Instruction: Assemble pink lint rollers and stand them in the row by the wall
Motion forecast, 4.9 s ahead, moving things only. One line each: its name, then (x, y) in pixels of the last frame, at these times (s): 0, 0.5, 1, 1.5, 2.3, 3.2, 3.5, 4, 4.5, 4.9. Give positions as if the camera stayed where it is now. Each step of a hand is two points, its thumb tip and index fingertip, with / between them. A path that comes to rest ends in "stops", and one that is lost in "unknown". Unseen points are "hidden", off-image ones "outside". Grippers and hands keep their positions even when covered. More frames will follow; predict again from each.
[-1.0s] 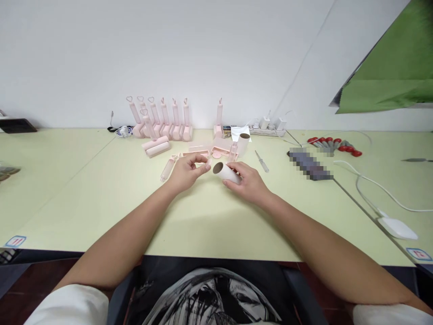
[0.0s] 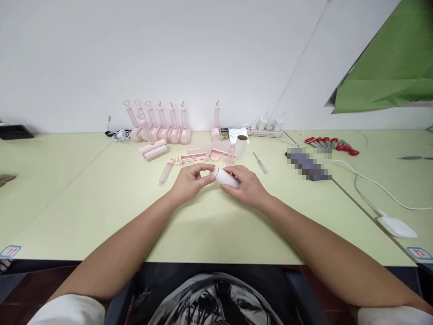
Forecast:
white adhesive paper roll: (227, 179) (227, 179) (227, 179) (228, 177) (232, 170) (233, 174) (229, 171) (228, 167) (227, 164) (225, 165)
left hand: (216, 177)/(214, 170) (217, 177)/(216, 171) (216, 177)/(216, 169) (217, 176)/(218, 167) (209, 176)/(208, 161) (213, 187)/(213, 179) (207, 184)/(208, 183) (206, 165)/(202, 162) (209, 167)/(205, 159) (209, 167)/(204, 160)
right hand: (222, 185)/(221, 173) (222, 186)/(221, 174) (222, 186)/(221, 174) (223, 183)/(222, 173) (230, 176)/(232, 158) (235, 169)/(244, 161) (236, 168)/(247, 165) (237, 165)/(249, 173) (238, 163)/(247, 172) (236, 165)/(245, 174)

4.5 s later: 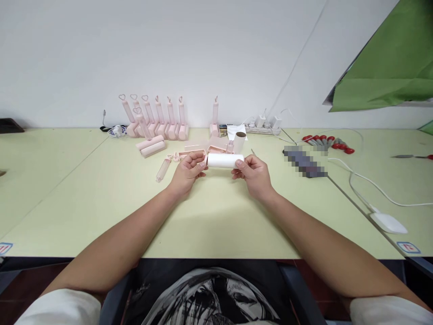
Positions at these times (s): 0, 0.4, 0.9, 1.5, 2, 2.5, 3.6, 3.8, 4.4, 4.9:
white adhesive paper roll: (225, 161) (224, 161) (221, 162) (220, 161) (221, 163) (234, 158) (240, 157) (240, 156) (234, 161) (229, 166)
round pink end cap: (206, 161) (205, 160) (205, 157) (205, 156) (206, 158) (217, 164) (232, 165) (232, 165) (226, 172) (222, 179)
pink roller housing: (191, 152) (191, 152) (191, 152) (191, 152) (191, 152) (191, 152) (196, 152) (199, 157) (207, 167) (211, 165)
left hand: (207, 163)/(203, 156) (208, 164)/(203, 156) (208, 163)/(206, 154) (216, 175)/(206, 148) (215, 178)/(206, 152) (223, 183)/(218, 159) (190, 157)/(190, 157) (193, 165)/(190, 164) (211, 160)/(205, 164) (216, 157)/(214, 152)
right hand: (236, 160)/(245, 168) (234, 162)/(243, 170) (233, 161)/(239, 171) (232, 161)/(236, 170) (231, 162)/(237, 172) (243, 157)/(250, 151) (243, 156)/(246, 152) (242, 157)/(245, 151) (237, 162)/(241, 152) (231, 167)/(237, 155)

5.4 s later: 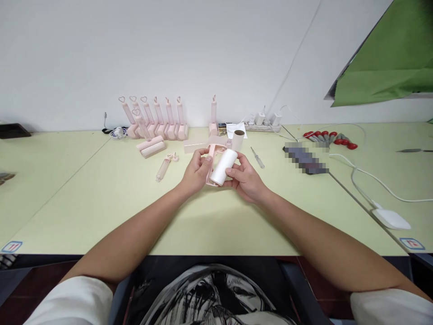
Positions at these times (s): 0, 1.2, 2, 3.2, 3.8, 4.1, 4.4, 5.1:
white adhesive paper roll: (224, 167) (228, 171) (229, 179) (229, 180) (227, 172) (229, 173) (229, 172) (235, 168)
pink roller housing: (210, 164) (215, 174) (219, 183) (218, 180) (215, 171) (218, 177) (217, 175) (225, 169)
left hand: (214, 156)/(212, 153) (221, 175)/(215, 177) (225, 178)/(216, 187) (228, 180)/(216, 181) (222, 175)/(223, 164) (224, 176)/(223, 166) (223, 176)/(223, 172) (160, 172)/(171, 157)
right hand: (226, 169)/(230, 155) (222, 177)/(220, 173) (219, 184)/(224, 183) (220, 186)/(226, 185) (219, 180)/(223, 174) (223, 168)/(221, 169) (220, 180)/(220, 166) (227, 171)/(225, 165)

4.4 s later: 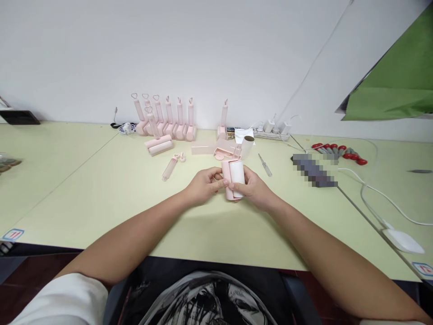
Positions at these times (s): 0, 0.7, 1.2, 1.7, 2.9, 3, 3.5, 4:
white adhesive paper roll: (237, 178) (244, 174) (243, 175) (247, 173) (241, 176) stops
pink roller housing: (228, 180) (234, 174) (233, 175) (237, 174) (232, 176) stops
translucent handle with heart top: (170, 167) (173, 168) (193, 175) (219, 180) (216, 178) stops
left hand: (232, 181)/(231, 177) (166, 171)/(177, 157) (192, 180)/(192, 175) (216, 188)/(216, 186) (219, 180)/(212, 182) (219, 180)/(212, 182) (221, 182)/(215, 182) (219, 179)/(215, 181)
right hand: (228, 185)/(228, 170) (236, 176)/(234, 170) (235, 177)/(233, 170) (239, 176)/(236, 172) (232, 179)/(233, 169) (231, 179)/(234, 170) (230, 180)/(233, 172) (240, 167)/(232, 165)

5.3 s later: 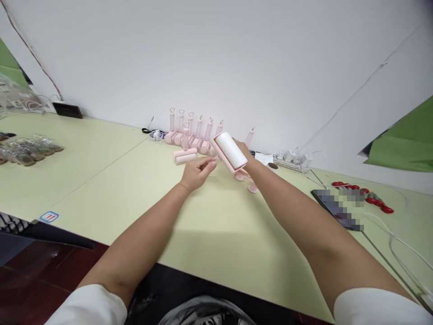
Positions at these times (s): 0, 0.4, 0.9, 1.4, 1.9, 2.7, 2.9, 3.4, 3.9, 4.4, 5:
white adhesive paper roll: (231, 151) (249, 170) (253, 189) (254, 192) (254, 193) (256, 191) (256, 193) (257, 197) (270, 190) (255, 184) hidden
pink roller housing: (225, 156) (238, 172) (243, 188) (244, 191) (244, 191) (245, 190) (245, 192) (247, 195) (262, 188) (250, 182) (233, 149)
translucent handle with heart top: (212, 162) (224, 175) (231, 187) (232, 189) (232, 189) (233, 188) (234, 189) (235, 192) (255, 171) (248, 151) (238, 129)
translucent pink roller cover: hidden (273, 162) (269, 192) (267, 194) (266, 194) (264, 191) (261, 193) (259, 197) (273, 190) (258, 184) (233, 154)
left hand: (216, 163)/(216, 164) (229, 177)/(228, 175) (234, 190)/(231, 187) (233, 192)/(232, 189) (234, 193)/(233, 188) (235, 193)/(233, 185) (234, 194)/(233, 187) (237, 197)/(235, 191) (253, 184)/(251, 165) (252, 172)/(246, 168) (234, 141)/(233, 136)
right hand: (225, 149)/(224, 142) (272, 158)/(270, 153) (270, 189)/(270, 179) (266, 192)/(268, 178) (264, 194)/(268, 177) (265, 196)/(272, 174) (262, 198)/(267, 176) (256, 198)/(260, 179) (274, 186)/(260, 183) (267, 188)/(242, 186) (241, 200)/(229, 196)

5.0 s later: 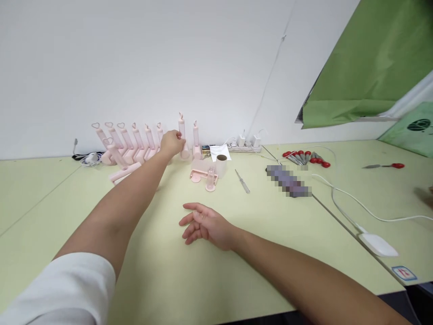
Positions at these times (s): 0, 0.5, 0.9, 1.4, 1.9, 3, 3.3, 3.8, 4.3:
translucent handle with heart top: (182, 129) (187, 134) stops
clear pink handle tube: (211, 177) (211, 177) (211, 177) (211, 177) (211, 177) (220, 211) (210, 203) (206, 202) (207, 207)
pink heart-shaped handle cap: (154, 188) (154, 188) (154, 188) (154, 188) (154, 188) (154, 188) (161, 189) (173, 191) (190, 206)
left hand: (184, 142)/(182, 137) (188, 147)/(186, 141) (184, 147)/(182, 145) (161, 180)/(151, 180) (187, 190)/(188, 187) (212, 214)/(221, 202) (168, 183)/(166, 174) (177, 187)/(178, 193) (198, 203)/(196, 203)
right hand: (191, 211)/(184, 208) (191, 214)/(182, 211) (190, 216)/(183, 213) (188, 219)/(189, 218) (229, 176)/(228, 175) (208, 200)/(208, 203) (205, 203)/(205, 202) (204, 210)/(202, 201) (205, 212)/(204, 213)

